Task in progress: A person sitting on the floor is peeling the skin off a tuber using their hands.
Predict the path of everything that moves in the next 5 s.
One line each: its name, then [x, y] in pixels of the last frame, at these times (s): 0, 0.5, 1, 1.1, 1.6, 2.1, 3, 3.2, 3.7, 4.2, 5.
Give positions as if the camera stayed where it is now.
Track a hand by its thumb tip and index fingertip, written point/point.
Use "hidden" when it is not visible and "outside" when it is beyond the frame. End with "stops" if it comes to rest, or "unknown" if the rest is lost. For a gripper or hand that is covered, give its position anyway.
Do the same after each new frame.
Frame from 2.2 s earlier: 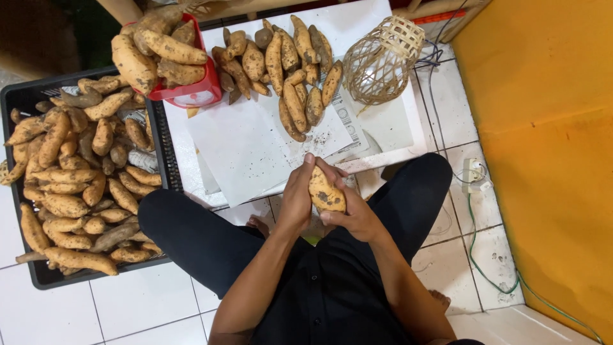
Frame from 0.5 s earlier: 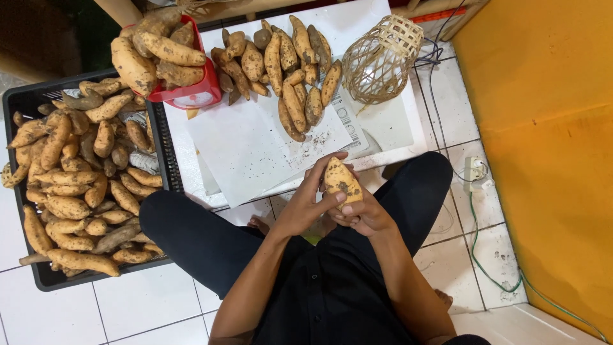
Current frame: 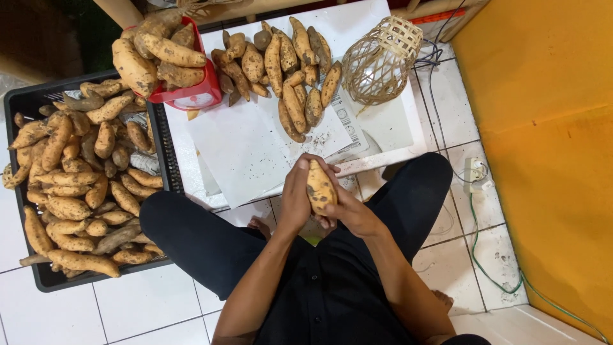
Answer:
plump sweet potato with dark patches: [321, 188] [331, 179] [320, 189] [324, 187] [324, 188] [332, 180] [332, 179] [323, 184] [331, 177] [323, 190] [327, 213]
left hand: [298, 160]/[326, 169] [347, 188]/[337, 148] [303, 159]/[330, 170] [312, 162]/[336, 162] [311, 162]/[332, 168] [330, 184]/[332, 145] [344, 183]/[337, 153] [317, 161]/[329, 162] [343, 179]/[336, 147] [301, 159]/[331, 175] [320, 185]/[327, 198]
right hand: [323, 207]/[310, 177] [354, 182]/[327, 165] [324, 205]/[314, 174] [325, 203]/[315, 180] [317, 213]/[316, 180] [329, 201]/[325, 180] [325, 202]/[328, 170] [320, 211]/[322, 171] [333, 197]/[329, 168] [318, 215]/[314, 176] [331, 220]/[331, 199]

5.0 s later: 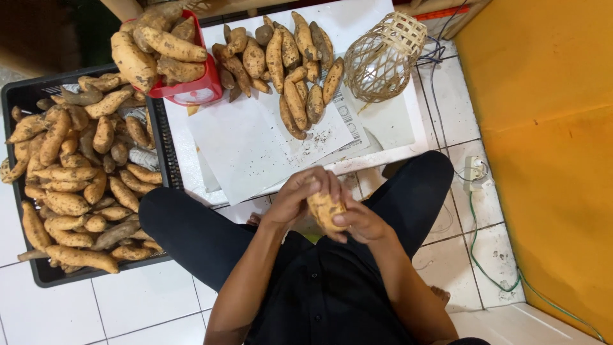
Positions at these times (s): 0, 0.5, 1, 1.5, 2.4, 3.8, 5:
plump sweet potato with dark patches: [327, 210] [324, 191] [307, 177] [338, 182] [338, 197] [334, 184] [334, 186]
left hand: [319, 182]/[327, 195] [329, 171]/[331, 176] [281, 160]/[310, 150] [325, 173]/[335, 162] [322, 178]/[347, 181] [322, 165]/[343, 181] [337, 189]/[347, 170]
right hand: [331, 217]/[331, 196] [325, 210]/[315, 205] [321, 203]/[316, 186] [326, 177]/[331, 149] [347, 167]/[331, 177] [330, 179]/[330, 167] [346, 184]/[330, 175]

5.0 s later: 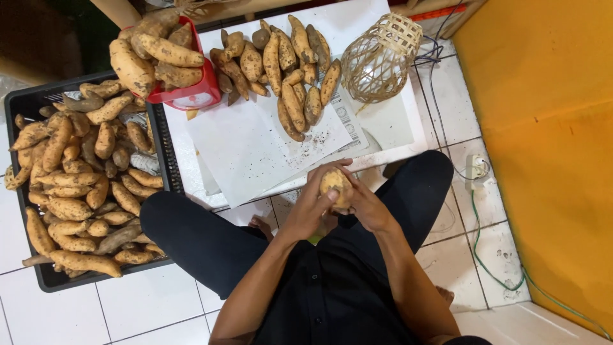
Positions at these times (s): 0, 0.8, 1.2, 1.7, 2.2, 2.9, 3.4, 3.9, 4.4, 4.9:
left hand: [337, 192]/[347, 172] [322, 185]/[347, 164] [341, 193]/[339, 168] [356, 195]/[344, 164] [355, 196]/[341, 167] [337, 185]/[335, 174] [326, 181]/[332, 177] [320, 176]/[333, 176] [315, 173]/[325, 172] [333, 186]/[338, 178]
right hand: [347, 186]/[332, 177] [343, 190]/[331, 171] [356, 167]/[350, 168] [369, 152]/[362, 166] [352, 170]/[348, 169] [348, 172]/[343, 170] [351, 173]/[343, 171] [359, 170]/[357, 186] [343, 172]/[323, 163] [355, 160]/[338, 172]

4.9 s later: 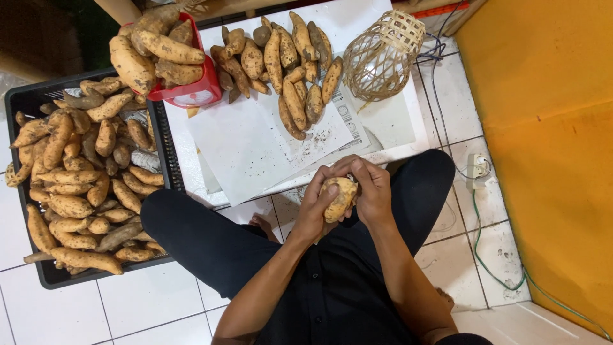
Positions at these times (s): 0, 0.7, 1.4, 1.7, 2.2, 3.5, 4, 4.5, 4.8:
plump sweet potato with dark patches: [338, 197] [338, 184] [328, 185] [326, 185] [332, 189] [332, 178] [319, 177] [328, 189] [331, 192]
left hand: [333, 186]/[338, 177] [351, 198]/[339, 170] [343, 203]/[324, 168] [344, 200]/[324, 165] [350, 207]/[331, 162] [343, 192]/[330, 159] [294, 168]/[310, 158] [320, 179]/[335, 166] [321, 181]/[337, 176]
right hand: [355, 160]/[338, 172] [364, 158]/[349, 165] [334, 181]/[326, 162] [335, 180]/[324, 161] [342, 170]/[331, 170] [354, 160]/[339, 156] [343, 163]/[329, 166] [342, 166]/[321, 184] [348, 172]/[323, 183]

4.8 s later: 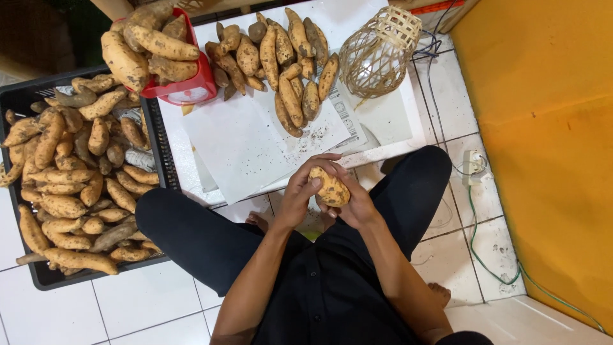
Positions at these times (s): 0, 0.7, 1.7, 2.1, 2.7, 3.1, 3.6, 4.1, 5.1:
plump sweet potato with dark patches: [329, 187] [323, 197] [319, 197] [315, 201] [316, 198] [317, 193] [307, 181] [310, 182] [283, 190]
left hand: [320, 176]/[335, 171] [302, 171]/[326, 187] [312, 175]/[338, 174] [308, 173]/[323, 183] [308, 170]/[327, 173] [311, 168]/[320, 162] [316, 165]/[328, 155] [310, 171]/[321, 151] [266, 159]/[280, 173]
right hand: [346, 167]/[321, 178] [350, 191]/[307, 191] [346, 172]/[310, 190] [333, 192]/[308, 189] [332, 198]/[310, 190] [334, 194]/[310, 184] [320, 189]/[314, 162] [322, 189]/[323, 210] [303, 199]/[317, 206]

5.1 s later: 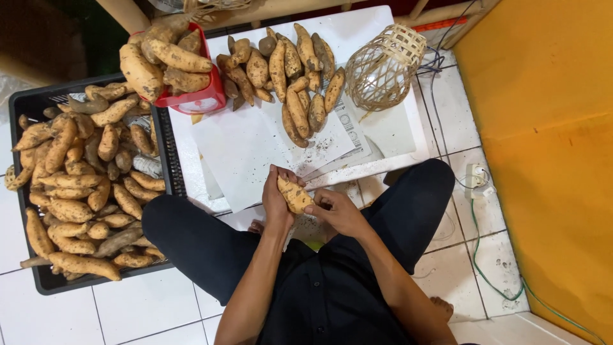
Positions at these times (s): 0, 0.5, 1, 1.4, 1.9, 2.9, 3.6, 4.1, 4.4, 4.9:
plump sweet potato with dark patches: [295, 196] [289, 164] [296, 89] [275, 96] stops
slender pointed sweet potato: [71, 180] [71, 180] [71, 180] [71, 180] [71, 180] [71, 131] [243, 162] [306, 180] [305, 181] [305, 185]
left hand: [270, 166]/[283, 180] [279, 169]/[282, 167] [325, 200]/[326, 196] [318, 188]/[318, 202] [175, 170]/[185, 174] [98, 140]/[77, 125] [239, 152]/[257, 155] [313, 192]/[310, 169] [313, 190]/[309, 173] [307, 186]/[315, 175]
right hand: [305, 206]/[319, 213] [323, 158]/[314, 160] [323, 94]/[323, 95] [334, 124]/[333, 138] [313, 155]/[318, 151] [334, 165]/[341, 158] [335, 164]/[342, 158] [312, 168]/[314, 164] [324, 161]/[319, 166] [327, 160]/[316, 155]

